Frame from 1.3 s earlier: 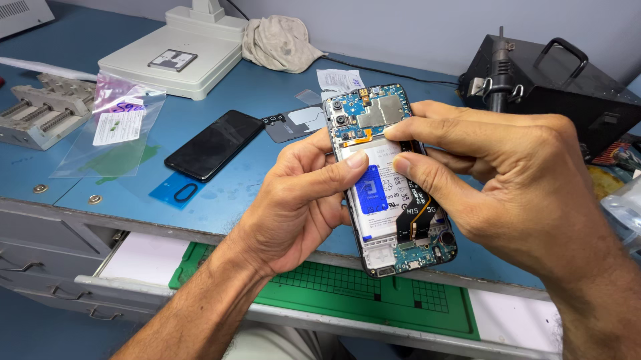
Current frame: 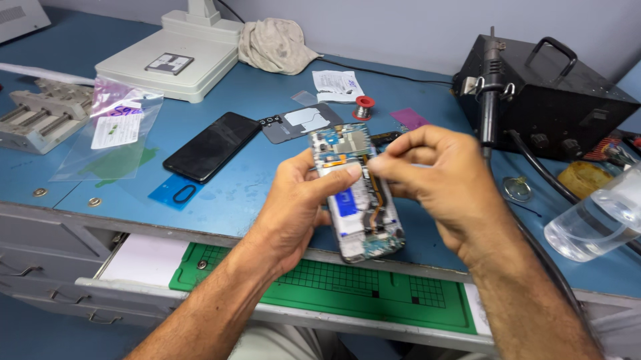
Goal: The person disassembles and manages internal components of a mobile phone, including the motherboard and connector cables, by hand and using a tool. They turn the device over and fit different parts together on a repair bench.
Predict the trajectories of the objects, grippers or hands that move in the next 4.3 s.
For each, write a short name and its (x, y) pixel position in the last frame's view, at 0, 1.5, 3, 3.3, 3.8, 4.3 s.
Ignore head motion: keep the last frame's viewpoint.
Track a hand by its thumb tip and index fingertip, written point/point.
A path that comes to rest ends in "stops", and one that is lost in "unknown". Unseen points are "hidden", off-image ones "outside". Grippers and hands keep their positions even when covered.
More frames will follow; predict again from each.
opened phone with exposed battery and circuit boards: (356, 192) (344, 194) (344, 198) (346, 198) (341, 198) (331, 197)
left hand: (354, 170)/(357, 159) (354, 177)/(352, 160) (356, 182)/(355, 163) (357, 183)/(356, 165) (350, 181)/(350, 164) (334, 171)/(336, 165)
right hand: (381, 162)/(387, 155) (370, 153)/(368, 154) (369, 154)/(367, 158) (369, 155)/(366, 160) (363, 159)/(360, 163) (413, 152)/(417, 156)

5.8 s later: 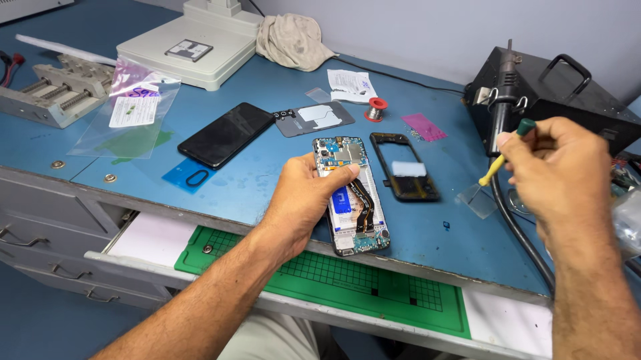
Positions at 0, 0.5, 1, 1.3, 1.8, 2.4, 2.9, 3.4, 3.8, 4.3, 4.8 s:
yellow screwdriver with green cap: (498, 164) (516, 144) (447, 163) (442, 162) (441, 161) (434, 164) (427, 168) (424, 169) (441, 165) stops
left hand: (356, 167)/(358, 165) (359, 174)/(348, 140) (363, 176)/(350, 134) (366, 176)/(353, 132) (366, 176)/(353, 131) (365, 176)/(356, 132) (365, 177)/(356, 133) (365, 178)/(356, 134) (365, 173)/(355, 131) (366, 178)/(356, 130) (368, 177)/(359, 130)
right hand: (502, 136)/(510, 138) (479, 139)/(463, 149) (395, 163)/(400, 157) (391, 163)/(396, 157) (391, 162)/(394, 156) (388, 160)/(389, 162) (385, 162)/(385, 161) (386, 163)/(384, 161) (389, 161)/(394, 157) (398, 161)/(398, 161) (403, 161)/(403, 160)

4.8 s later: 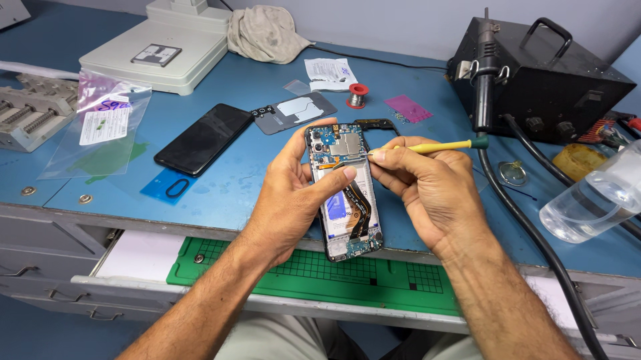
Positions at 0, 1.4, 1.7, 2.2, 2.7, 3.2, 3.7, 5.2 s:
yellow screwdriver with green cap: (429, 148) (432, 145) (432, 145) (432, 144) (430, 139) (449, 128) (440, 154) (446, 149)
right hand: (387, 150)/(387, 149) (386, 148)/(386, 151) (383, 151)/(383, 151) (381, 152)/(383, 153) (381, 152)/(381, 151) (403, 146)/(404, 150) (435, 164)/(453, 154) (359, 150)/(361, 156)

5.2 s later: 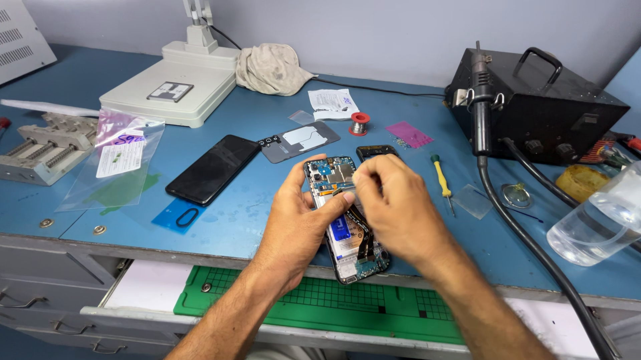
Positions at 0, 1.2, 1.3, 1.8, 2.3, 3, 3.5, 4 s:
left hand: (348, 195)/(334, 158) (345, 194)/(338, 163) (345, 192)/(339, 163) (351, 196)/(339, 153) (346, 187)/(339, 162) (362, 212)/(337, 155) (361, 216)/(339, 153) (352, 209)/(331, 155)
right hand: (360, 176)/(361, 182) (396, 179)/(388, 173) (378, 185)/(367, 179) (367, 177)/(361, 181) (385, 179)/(361, 180) (360, 187)/(341, 180) (364, 188)/(354, 179) (351, 187)/(353, 175)

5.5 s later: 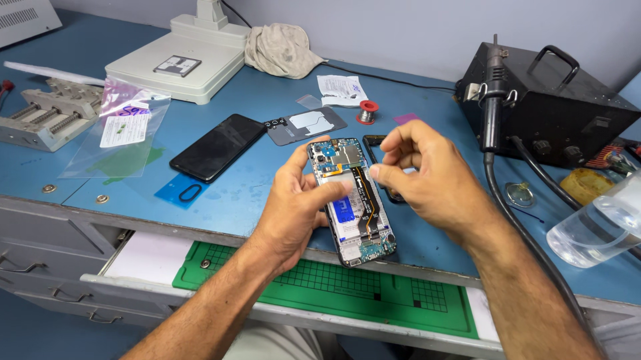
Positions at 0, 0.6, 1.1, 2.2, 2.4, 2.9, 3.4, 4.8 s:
opened phone with exposed battery and circuit boards: (352, 202) (347, 200) (345, 193) (346, 214) stops
black hollow phone midframe: (385, 164) (385, 164) (385, 164) (411, 136) (387, 145) (377, 139) (376, 144) (371, 143)
left hand: (347, 184)/(337, 140) (336, 169)/(338, 154) (309, 146)/(308, 157) (366, 129)/(329, 128) (358, 137)/(349, 128) (352, 135)/(350, 130) (348, 138)/(348, 129) (351, 141)/(352, 130)
right hand: (372, 172)/(382, 154) (366, 209)/(369, 177) (352, 232)/(376, 164) (456, 135)/(408, 142) (440, 134)/(411, 148) (374, 180)/(375, 168) (371, 179)/(373, 175) (369, 179)/(376, 174)

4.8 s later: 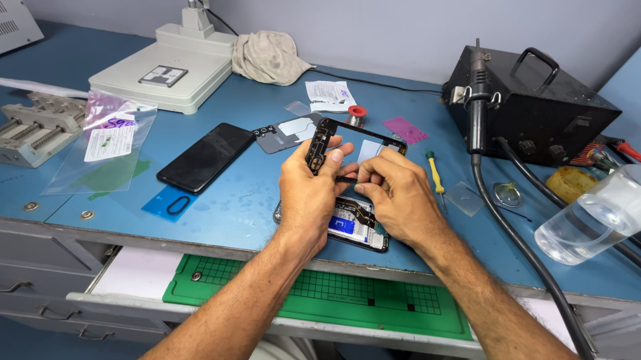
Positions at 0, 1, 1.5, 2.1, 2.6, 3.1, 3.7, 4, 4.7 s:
black hollow phone midframe: (357, 156) (350, 169) (349, 168) (357, 172) (369, 170) (380, 161) (383, 156) (384, 150) (378, 169)
left hand: (340, 151)/(340, 140) (331, 136)/(338, 149) (330, 136)/(339, 152) (333, 142)/(343, 156) (345, 144)/(352, 154) (358, 121)/(360, 142) (347, 133)/(362, 146) (347, 127)/(365, 143) (337, 143)/(302, 169)
right hand: (358, 188)/(365, 183) (371, 182)/(367, 172) (371, 184)/(365, 162) (384, 179)/(388, 180) (398, 181)/(394, 172) (406, 184)/(411, 150) (405, 174)/(430, 144) (402, 186)/(435, 149) (416, 190)/(416, 184)

